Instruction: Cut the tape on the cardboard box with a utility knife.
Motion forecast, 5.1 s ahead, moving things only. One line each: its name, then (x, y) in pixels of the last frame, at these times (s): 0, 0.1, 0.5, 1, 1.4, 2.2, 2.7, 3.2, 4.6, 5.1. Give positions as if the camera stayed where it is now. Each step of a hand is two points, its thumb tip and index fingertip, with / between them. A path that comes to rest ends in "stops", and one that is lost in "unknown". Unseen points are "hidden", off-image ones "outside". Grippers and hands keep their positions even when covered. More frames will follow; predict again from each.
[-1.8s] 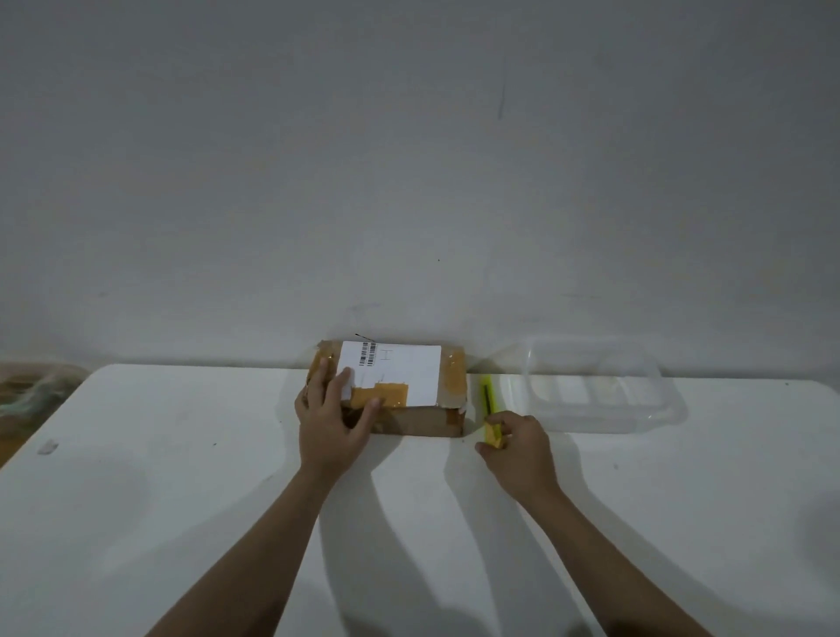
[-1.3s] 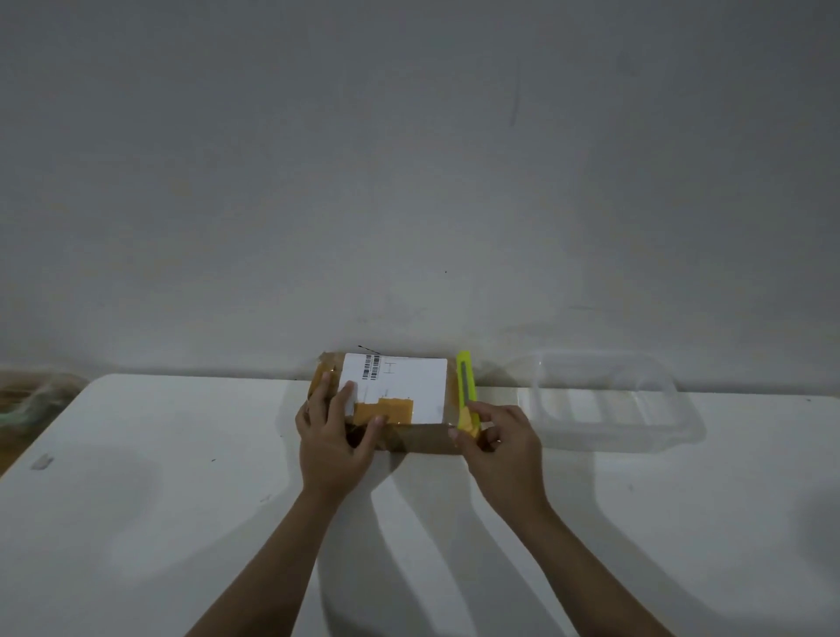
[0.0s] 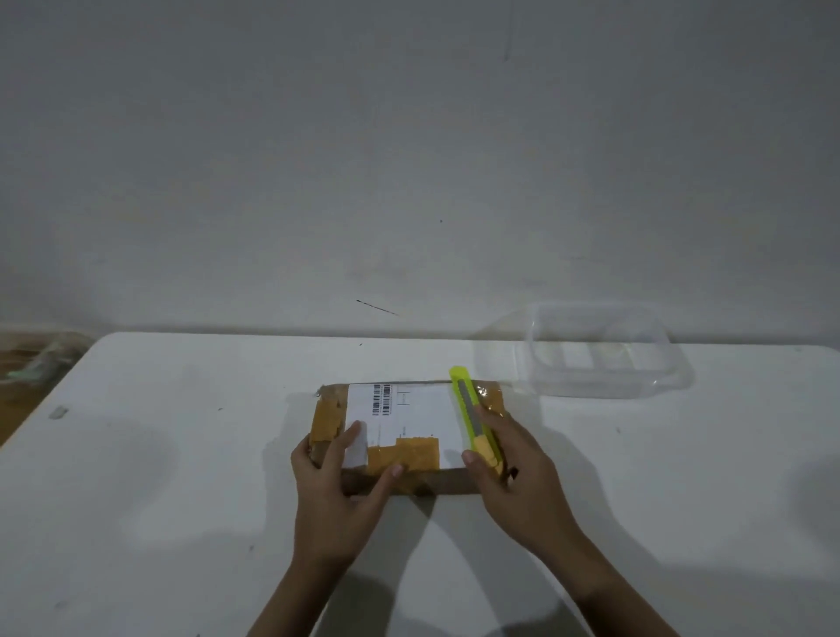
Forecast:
yellow-green utility knife: (475, 422) (475, 427) (521, 414) (543, 436) (547, 425) (554, 432) (554, 424) (561, 424) (566, 458) (589, 477)
left hand: (402, 474)/(364, 421) (408, 468)/(367, 419) (409, 457)/(401, 399) (489, 419)/(477, 368) stops
right hand: (462, 454)/(469, 408) (465, 454)/(473, 411) (530, 446)/(518, 406) (542, 442)/(535, 408) (548, 436)/(541, 398) (564, 445)/(553, 413) (561, 437)/(542, 405) (570, 434)/(547, 409) (573, 471)/(552, 443) (601, 481)/(576, 459)

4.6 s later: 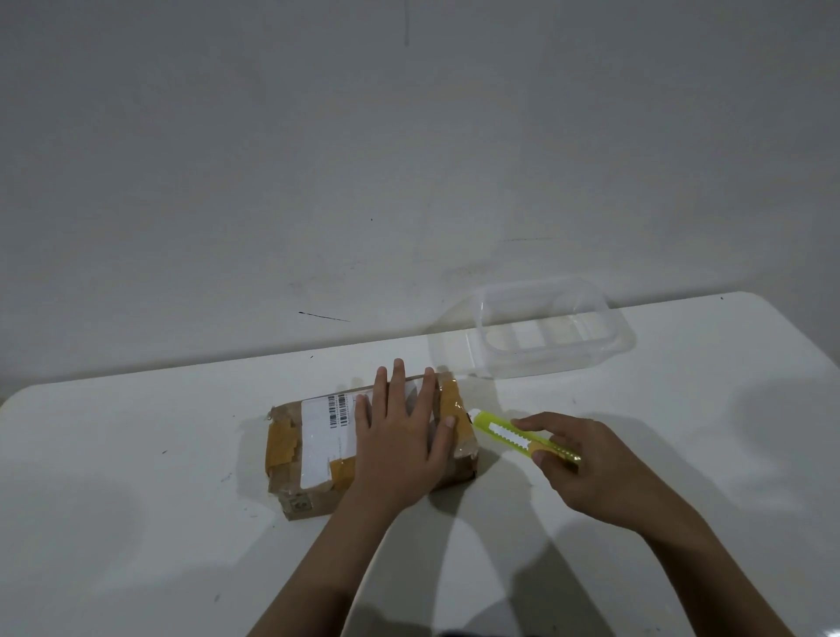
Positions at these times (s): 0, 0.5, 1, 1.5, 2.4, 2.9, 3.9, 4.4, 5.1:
taped cardboard box with white label: (371, 444) (370, 441) (372, 444) (371, 443) (372, 443) (372, 442) (370, 461) (399, 446) (396, 448)
yellow-green utility knife: (525, 440) (548, 455) (516, 410) (510, 406) (521, 435) (532, 458) (527, 440) (506, 434) (482, 427)
left hand: (446, 414)/(428, 370) (446, 411)/(427, 366) (446, 413)/(428, 368) (445, 414)/(427, 369) (447, 416)/(430, 368) (446, 414)/(429, 368) (402, 411)/(396, 378) (424, 434)/(381, 370) (420, 436)/(398, 375)
right hand: (533, 452)/(510, 427) (560, 456)/(534, 440) (520, 419)/(501, 394) (513, 415)/(494, 388) (528, 437)/(503, 422) (545, 455)/(517, 443) (537, 448)/(515, 425) (514, 438)/(494, 415) (491, 432)/(471, 412)

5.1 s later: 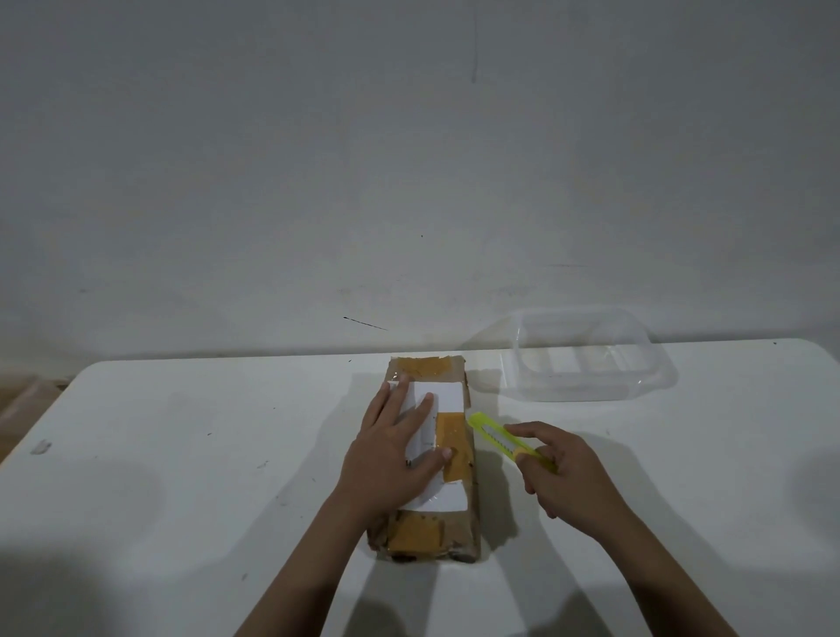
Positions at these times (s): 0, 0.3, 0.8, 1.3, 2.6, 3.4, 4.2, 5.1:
taped cardboard box with white label: (425, 456) (426, 455) (429, 451) (428, 451) (427, 447) (429, 450) (432, 447) (424, 437)
yellow-green utility knife: (512, 445) (518, 455) (512, 455) (506, 435) (527, 455) (531, 488) (536, 444) (569, 440)
left hand: (450, 446)/(432, 386) (451, 445)/(432, 386) (454, 439)/(428, 385) (452, 437)/(426, 383) (452, 432)/(427, 381) (453, 431)/(424, 382) (430, 506)/(433, 427) (500, 453)/(454, 423)
right hand: (520, 452)/(501, 429) (525, 459)/(505, 438) (524, 459)/(506, 434) (514, 440)/(499, 416) (541, 460)/(520, 437) (544, 488)/(520, 469) (554, 455)/(532, 430) (578, 452)/(558, 421)

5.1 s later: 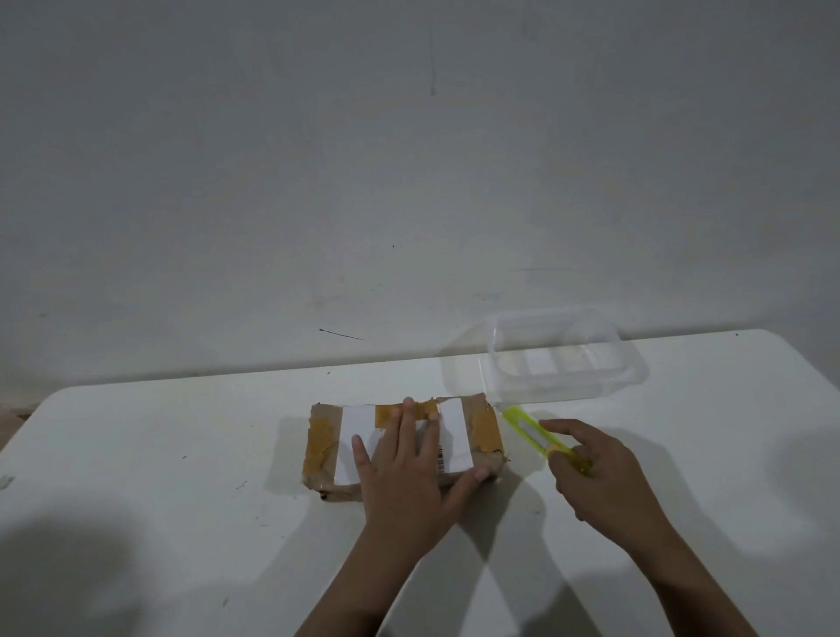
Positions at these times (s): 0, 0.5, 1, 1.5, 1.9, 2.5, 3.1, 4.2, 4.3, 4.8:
yellow-green utility knife: (546, 441) (530, 430) (523, 426) (523, 429) (525, 438) (503, 419) (505, 431) (513, 429) (509, 431) (503, 433)
left hand: (480, 459)/(434, 431) (486, 452)/(435, 441) (490, 451)/(464, 425) (491, 450)/(467, 434) (489, 447)/(465, 432) (492, 450)/(465, 428) (492, 455)/(464, 432) stops
right hand: (555, 452)/(534, 423) (536, 439)/(516, 397) (530, 425)/(511, 393) (527, 427)/(511, 400) (533, 434)/(515, 408) (517, 436)/(504, 411) (517, 444)/(505, 426) (523, 434)/(503, 408) (522, 439)/(505, 418) (521, 445)/(513, 437)

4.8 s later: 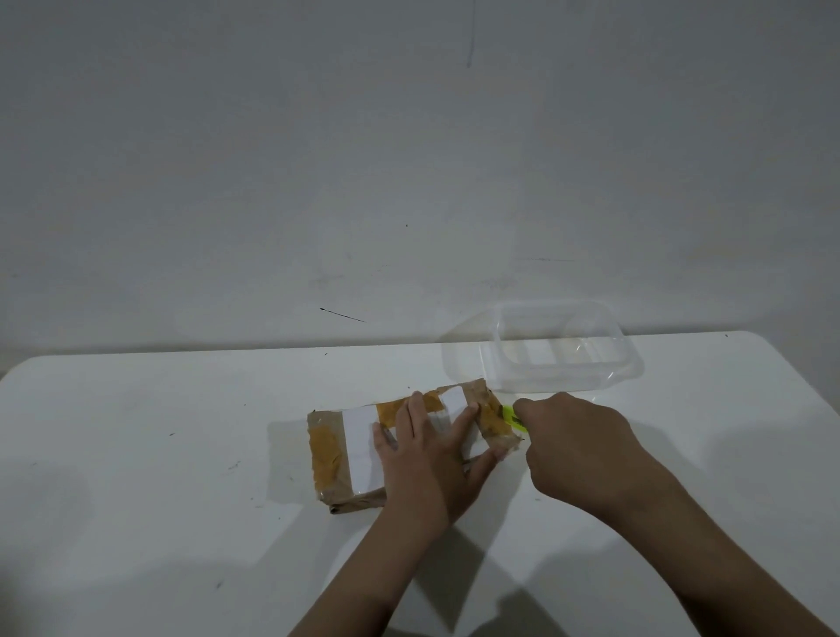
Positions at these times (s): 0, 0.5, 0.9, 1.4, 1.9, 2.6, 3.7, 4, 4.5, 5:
yellow-green utility knife: (517, 420) (541, 433) (538, 418) (519, 421) (519, 425) (537, 428) (525, 430) (544, 441) (556, 416) (540, 411)
left hand: (499, 436)/(471, 422) (500, 441)/(467, 425) (499, 447)/(467, 423) (498, 449)/(465, 424) (503, 448)/(471, 398) (501, 451)/(472, 396) (505, 451)/(471, 401) (503, 452)/(469, 396) (496, 458)/(471, 398) (486, 464)/(467, 401)
right hand: (534, 433)/(527, 425) (555, 431)/(538, 418) (547, 419)/(529, 387) (537, 428)/(519, 414) (542, 434)/(535, 434) (544, 424)/(522, 388) (544, 437)/(544, 440) (564, 448)/(547, 436) (558, 422)/(545, 400) (537, 418)/(533, 398)

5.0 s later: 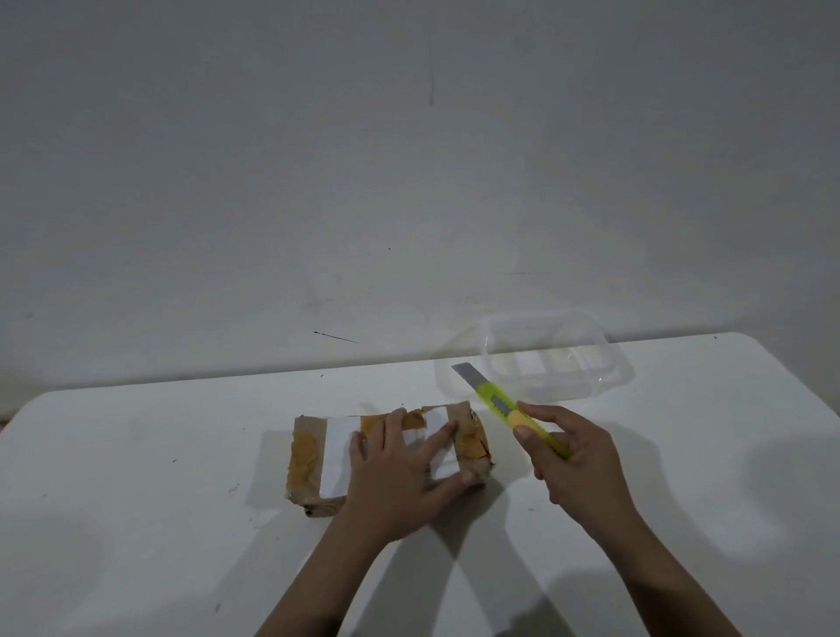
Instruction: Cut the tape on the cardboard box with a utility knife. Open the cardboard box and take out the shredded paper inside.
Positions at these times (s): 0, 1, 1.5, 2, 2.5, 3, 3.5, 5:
taped cardboard box with white label: (388, 457) (380, 457) (380, 457) (370, 460) (371, 459) (372, 460) (370, 464) (371, 444)
yellow-green utility knife: (520, 419) (505, 423) (504, 421) (475, 399) (481, 403) (478, 392) (473, 384) (473, 384)
left hand: (471, 473)/(454, 414) (457, 481)/(444, 421) (456, 479)/(444, 421) (438, 506)/(435, 446) (440, 504)/(435, 445) (439, 507)/(436, 447) (405, 494)/(368, 434) (349, 464)/(301, 418)
right hand: (518, 426)/(514, 406) (511, 430)/(500, 410) (511, 434)/(498, 403) (478, 410)/(480, 396) (489, 426)/(481, 404) (492, 431)/(482, 414) (454, 435)/(443, 433) (428, 432)/(431, 392)

